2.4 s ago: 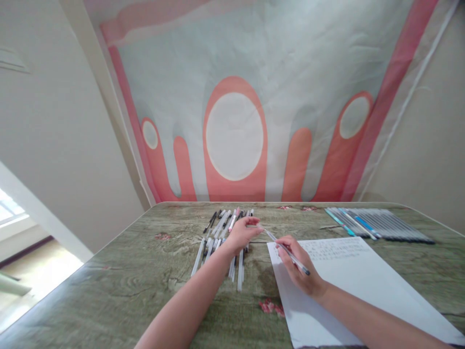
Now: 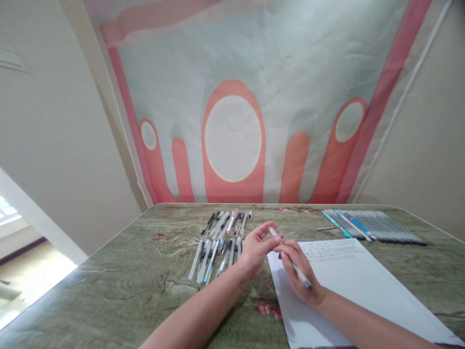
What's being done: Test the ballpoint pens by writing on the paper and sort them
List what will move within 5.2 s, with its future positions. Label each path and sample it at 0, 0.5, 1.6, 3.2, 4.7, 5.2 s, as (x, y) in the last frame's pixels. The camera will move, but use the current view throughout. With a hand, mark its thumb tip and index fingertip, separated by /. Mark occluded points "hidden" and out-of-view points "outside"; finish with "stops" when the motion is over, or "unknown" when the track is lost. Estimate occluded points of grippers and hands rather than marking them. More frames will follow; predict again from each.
clear pen with black end: (292, 260) (280, 251) hidden hidden hidden hidden
translucent pen cap: (273, 233) (264, 226) hidden hidden hidden hidden
left hand: (281, 240)/(274, 224) (269, 230)/(262, 217) (320, 324)/(318, 285) unknown
right hand: (284, 256)/(274, 250) (276, 255)/(267, 244) (346, 228)/(338, 232) (323, 224)/(331, 228) (299, 218)/(297, 219) (325, 220)/(322, 221)

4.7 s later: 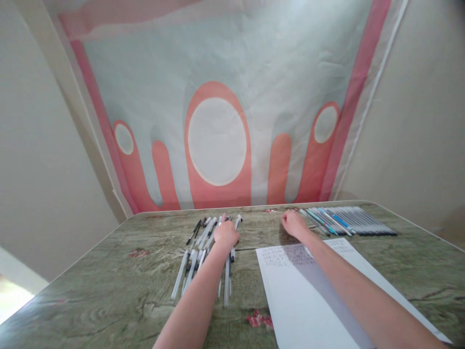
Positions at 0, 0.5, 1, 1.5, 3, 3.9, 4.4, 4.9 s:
clear ballpoint pen: (238, 222) (238, 222) (236, 224) (256, 218) (225, 218) (254, 226) stops
left hand: (234, 236)/(231, 231) (235, 236)/(231, 231) (234, 234)/(234, 232) (256, 226)/(259, 226) (234, 214)/(233, 214) (261, 223)/(262, 226) (260, 223)/(267, 224) (260, 221)/(267, 222)
right hand: (286, 220)/(284, 221) (310, 220)/(307, 220) (306, 218)/(305, 219) (262, 223)/(260, 228) (254, 230)/(254, 236) (267, 210)/(264, 214) (275, 206)/(269, 211) unknown

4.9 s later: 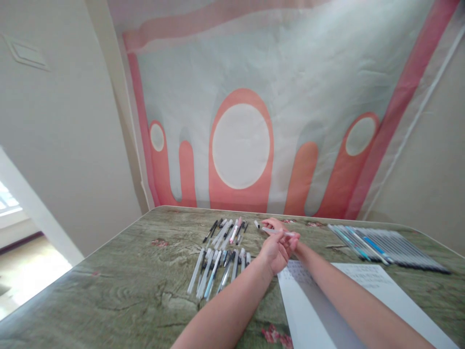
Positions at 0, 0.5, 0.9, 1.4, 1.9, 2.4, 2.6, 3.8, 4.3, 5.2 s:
small black pen end plug: (258, 228) (260, 225) (288, 221) (299, 239) (299, 241) (301, 240) (300, 240) hidden hidden hidden
left hand: (282, 229)/(289, 232) (279, 229)/(287, 231) (276, 228)/(281, 230) (280, 231)/(282, 234) (285, 233)/(285, 236) (288, 233)/(287, 236) (288, 233)/(287, 236) (289, 233)/(288, 238) stops

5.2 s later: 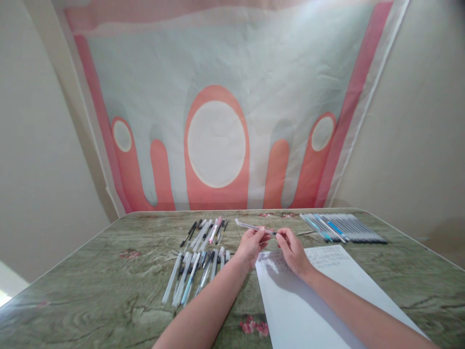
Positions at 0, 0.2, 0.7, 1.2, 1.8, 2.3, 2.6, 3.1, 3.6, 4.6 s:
clear ballpoint pen: (258, 229) (257, 228) (258, 229) (258, 228) (259, 228) (258, 228) (258, 228) (260, 226) (286, 237) (362, 249)
left hand: (267, 228)/(266, 231) (268, 230)/(267, 231) (269, 230)/(267, 230) (269, 230)/(267, 230) (269, 229)/(268, 229) (270, 230)/(268, 230) (270, 230)/(268, 229) (270, 228)/(269, 230) (287, 237)/(293, 258) (342, 340)/(328, 291)
right hand: (279, 236)/(277, 238) (279, 236)/(277, 241) (279, 235)/(277, 242) (280, 235)/(278, 245) (281, 235)/(278, 241) (280, 236)/(277, 242) (280, 235)/(278, 244) (280, 232)/(278, 243) (281, 234)/(274, 226) (345, 246)/(346, 249)

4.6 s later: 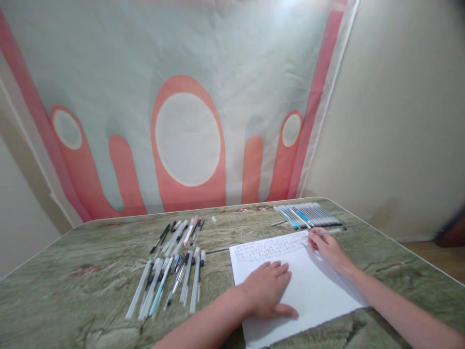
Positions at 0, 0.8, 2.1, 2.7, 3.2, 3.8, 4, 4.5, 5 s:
clear ballpoint pen: (322, 234) (326, 235) (325, 235) (325, 235) (324, 236) (326, 235) (327, 235) (300, 241) (253, 227)
right hand: (309, 233)/(310, 236) (313, 237)/(315, 242) (315, 237)/(316, 242) (315, 237)/(317, 242) (315, 237)/(317, 243) (316, 236)/(318, 242) (315, 235)/(317, 241) (286, 240)/(283, 239) (244, 224)/(241, 227)

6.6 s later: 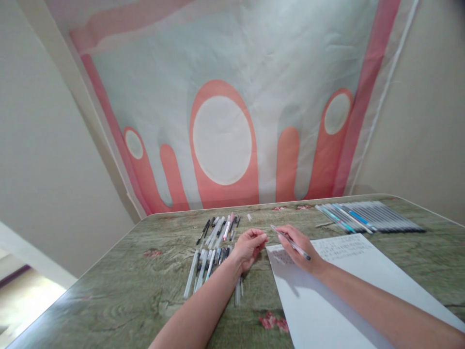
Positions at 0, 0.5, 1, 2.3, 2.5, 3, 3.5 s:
clear ballpoint pen: (291, 243) (289, 250) (289, 250) (287, 251) stops
right hand: (282, 239)/(276, 233) (281, 247)/(272, 238) (281, 247)/(272, 239) (280, 250)/(271, 240) (280, 251)/(271, 241) (279, 253)/(270, 246) (279, 253)/(271, 246)

